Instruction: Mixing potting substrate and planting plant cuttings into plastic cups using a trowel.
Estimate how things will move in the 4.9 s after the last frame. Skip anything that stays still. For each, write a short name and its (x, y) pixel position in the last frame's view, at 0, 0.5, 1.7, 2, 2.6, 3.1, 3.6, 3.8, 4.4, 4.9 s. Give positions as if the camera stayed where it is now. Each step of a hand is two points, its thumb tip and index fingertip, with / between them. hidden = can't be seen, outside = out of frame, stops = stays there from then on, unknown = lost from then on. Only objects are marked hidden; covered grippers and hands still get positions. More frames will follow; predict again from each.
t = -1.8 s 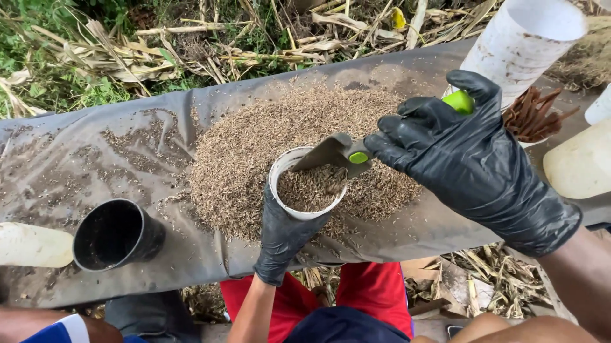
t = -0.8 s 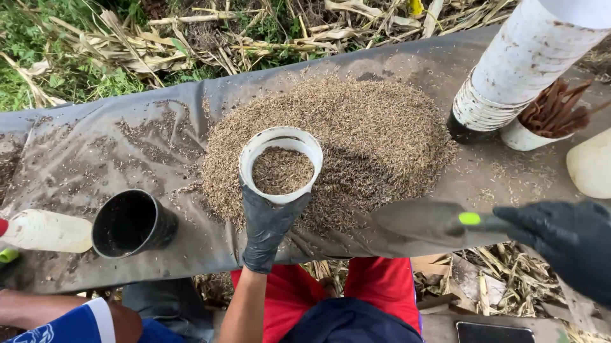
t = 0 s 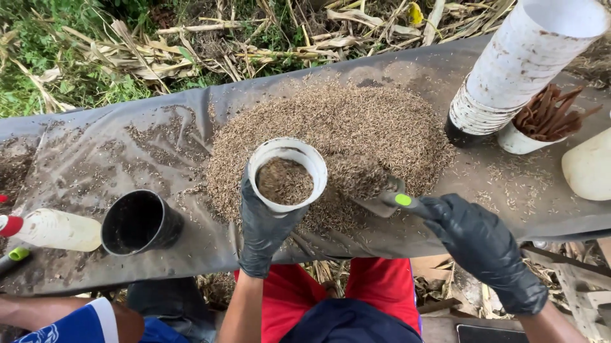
white plastic cup of substrate: (286, 177) (306, 183) (296, 177) (294, 172) (299, 175) (308, 184) (312, 186) (314, 188) (321, 188) (313, 177)
garden trowel with grey and green handle: (399, 198) (436, 163) (433, 163) (463, 207) (395, 200) (445, 168) (389, 168) (384, 170) (390, 163) (407, 137)
left hand: (307, 204)/(250, 170) (326, 211)/(273, 172) (317, 204)/(259, 171) (315, 202)/(263, 167) (325, 198)/(268, 174) (337, 211)/(278, 177) (341, 209)/(284, 171) (335, 212)/(270, 176) (347, 210)/(288, 171) (342, 200)/(283, 166)
right hand: (426, 219)/(428, 198) (477, 187)/(474, 158) (475, 171)/(489, 153) (537, 226)/(510, 205) (422, 223)/(425, 198) (486, 195)/(487, 158) (439, 176)/(436, 153) (446, 171)/(415, 153) (464, 157)/(417, 144) (438, 146)/(479, 144)

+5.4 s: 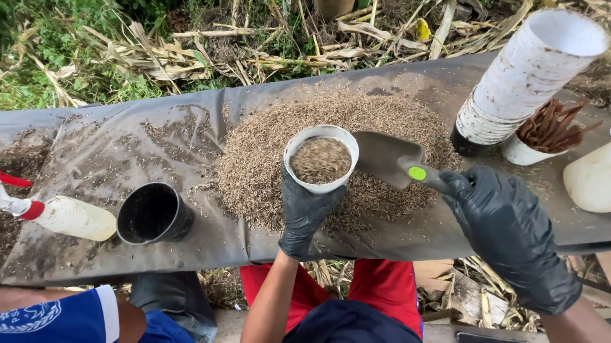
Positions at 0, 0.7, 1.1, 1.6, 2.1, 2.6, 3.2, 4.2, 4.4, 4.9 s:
white plastic cup of substrate: (321, 161) (311, 122) (295, 115) (302, 106) (320, 98) (336, 111) (344, 114) stops
garden trowel with grey and green handle: (411, 171) (408, 134) (388, 160) (373, 150) (419, 163) (470, 199) (498, 214) (515, 207) (499, 208) (474, 165)
left hand: (347, 184)/(302, 146) (332, 150)/(285, 106) (321, 141)/(273, 102) (324, 130)/(279, 91) (340, 126)/(299, 83) (351, 135)/(311, 90) (358, 137)/(317, 94) (345, 156)/(291, 117) (337, 168)/(294, 133) (310, 174)/(280, 142)
right hand: (445, 185)/(468, 177) (427, 156)/(412, 138) (407, 175)/(423, 172) (389, 165)/(396, 151) (475, 186)/(430, 173) (517, 235)/(503, 217) (537, 251)/(540, 227) (538, 237)/(546, 228) (523, 243)/(537, 222) (490, 206)/(495, 187)

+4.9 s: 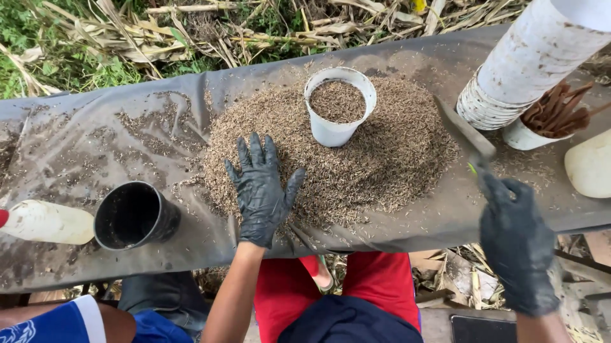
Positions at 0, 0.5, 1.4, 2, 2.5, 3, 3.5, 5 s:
garden trowel with grey and green handle: (477, 155) (443, 135) stops
left hand: (303, 169)/(269, 135) (305, 170)/(273, 138) (365, 122)/(308, 70) (371, 117)/(315, 46) (367, 121)/(318, 43) (371, 118)/(321, 48) (372, 132)/(341, 58) (363, 147)/(362, 55)
right hand: (492, 198)/(498, 177) (450, 173)/(459, 159) (445, 180)/(453, 160) (439, 176)/(450, 154) (435, 179)/(444, 147) (430, 182)/(444, 147) (431, 188)/(439, 156) (447, 180)/(466, 161)

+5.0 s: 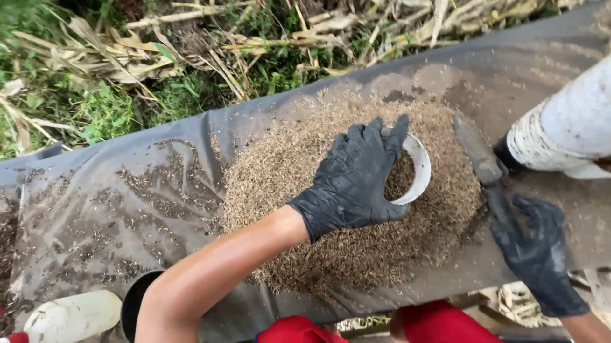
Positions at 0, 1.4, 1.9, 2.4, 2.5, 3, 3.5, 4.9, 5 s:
garden trowel with grey and green handle: (490, 178) (490, 178) (491, 164) (498, 174) stops
left hand: (407, 215)/(401, 115) (404, 205)/(375, 120) (403, 208)/(372, 128) (411, 205)/(378, 136) (407, 208)/(382, 141) (383, 215)/(367, 188) (395, 216)/(380, 193) (392, 184)/(385, 150) (388, 187)/(385, 154)
right hand: (496, 225)/(517, 204) (495, 212)/(505, 196) (503, 203)/(507, 171) (497, 215)/(494, 181) (486, 219)/(489, 185) (395, 213)/(392, 185) (386, 211)/(391, 184) (383, 198)/(385, 174) (386, 198)/(387, 173)

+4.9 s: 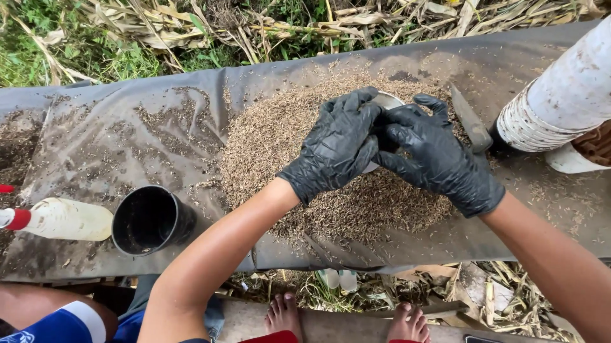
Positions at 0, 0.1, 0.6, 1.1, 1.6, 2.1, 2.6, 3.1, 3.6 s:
left hand: (376, 130)/(375, 101) (375, 144)/(377, 111) (375, 143)/(365, 132) (379, 153)/(368, 135) (377, 175)/(357, 148) (378, 162)/(356, 152) (374, 161)/(356, 150) (374, 163)/(367, 137) (375, 157)/(368, 136)
right hand: (369, 155)/(375, 134) (372, 157)/(377, 135) (363, 164)/(369, 136) (366, 158)/(375, 138) (372, 177)/(380, 146) (373, 151)/(380, 140) (379, 167)/(372, 140) (378, 177)/(369, 129) (404, 315)/(411, 302)

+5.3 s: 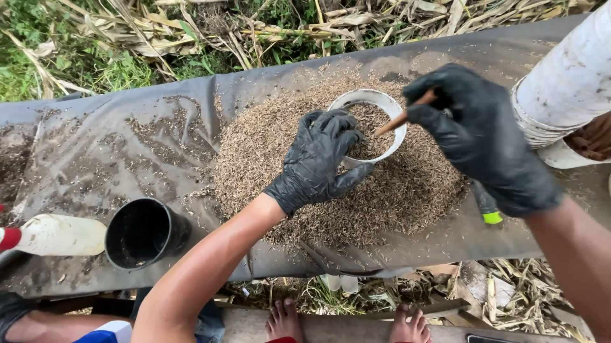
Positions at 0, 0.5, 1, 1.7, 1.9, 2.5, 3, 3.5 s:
brown plant cutting: (405, 114) (387, 109) (379, 116) (377, 120) (378, 120) (369, 118) (371, 118) hidden
left hand: (371, 166)/(360, 138) (363, 161)/(357, 126) (359, 156)/(356, 121) (366, 160)/(359, 122) (366, 158)/(360, 119) (373, 161)/(363, 124) stops
right hand: (411, 107)/(413, 92) (384, 101)/(386, 102) (376, 113)/(379, 113) (372, 117)/(377, 120) (370, 119)/(377, 122) (365, 123)/(370, 124) (367, 126)/(372, 122) (369, 120)/(368, 112)

